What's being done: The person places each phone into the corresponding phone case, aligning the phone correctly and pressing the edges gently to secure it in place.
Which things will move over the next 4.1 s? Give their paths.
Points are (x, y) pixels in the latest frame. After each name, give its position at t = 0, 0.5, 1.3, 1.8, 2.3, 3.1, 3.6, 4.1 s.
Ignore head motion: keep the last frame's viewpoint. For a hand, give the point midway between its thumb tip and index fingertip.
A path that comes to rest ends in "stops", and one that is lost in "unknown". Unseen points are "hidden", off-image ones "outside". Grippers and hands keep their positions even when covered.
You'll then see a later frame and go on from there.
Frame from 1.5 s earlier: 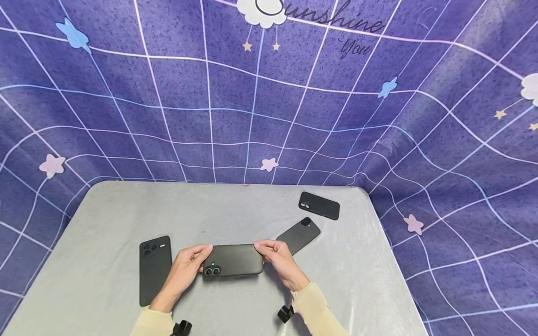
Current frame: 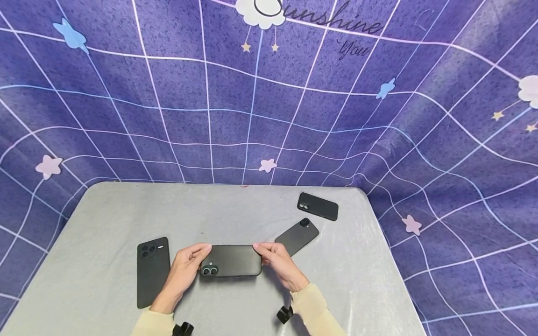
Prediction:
teal-camera phone in black case: (230, 260) (230, 261) (230, 262) (231, 261) (231, 258) (232, 258) (236, 254) (236, 249)

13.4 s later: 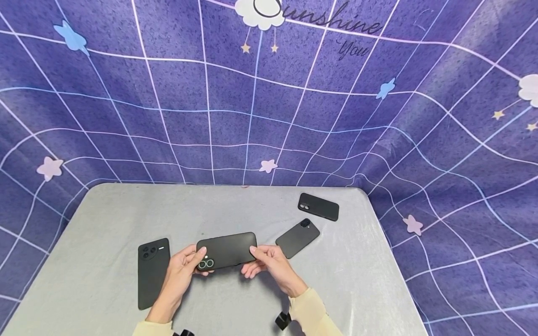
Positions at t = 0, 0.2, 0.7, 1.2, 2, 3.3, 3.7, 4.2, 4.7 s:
teal-camera phone in black case: (227, 251) (226, 252) (226, 253) (225, 255) (225, 256) (230, 253) (232, 255) (235, 261) (233, 267)

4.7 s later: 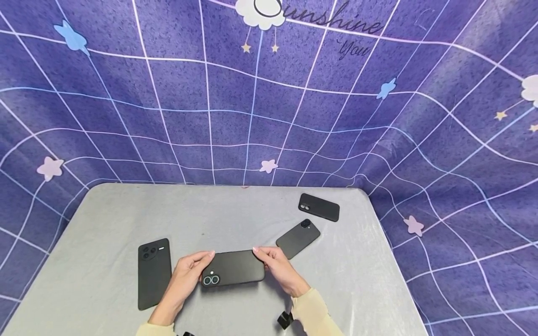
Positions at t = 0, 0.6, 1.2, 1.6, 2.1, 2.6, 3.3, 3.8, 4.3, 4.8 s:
teal-camera phone in black case: (233, 268) (233, 269) (234, 269) (234, 266) (230, 264) (228, 258) (225, 248) stops
left hand: (209, 254) (209, 255) (211, 257) (211, 259) (207, 245) (213, 233) (215, 222) (216, 224) stops
right hand: (248, 257) (246, 257) (246, 258) (249, 263) (243, 277) (234, 271) (229, 262) (229, 258) stops

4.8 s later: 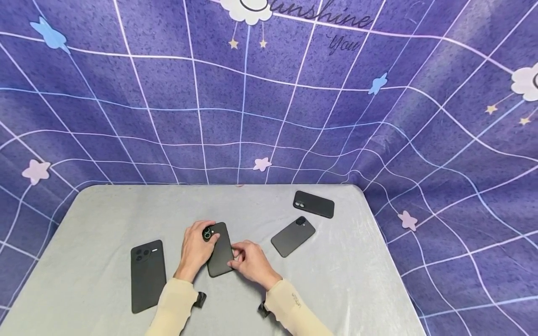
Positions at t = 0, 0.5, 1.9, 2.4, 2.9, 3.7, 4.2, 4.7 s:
left hand: (211, 228) (212, 227) (286, 232) stops
right hand: (224, 255) (227, 259) (300, 212) (311, 201) (312, 202) stops

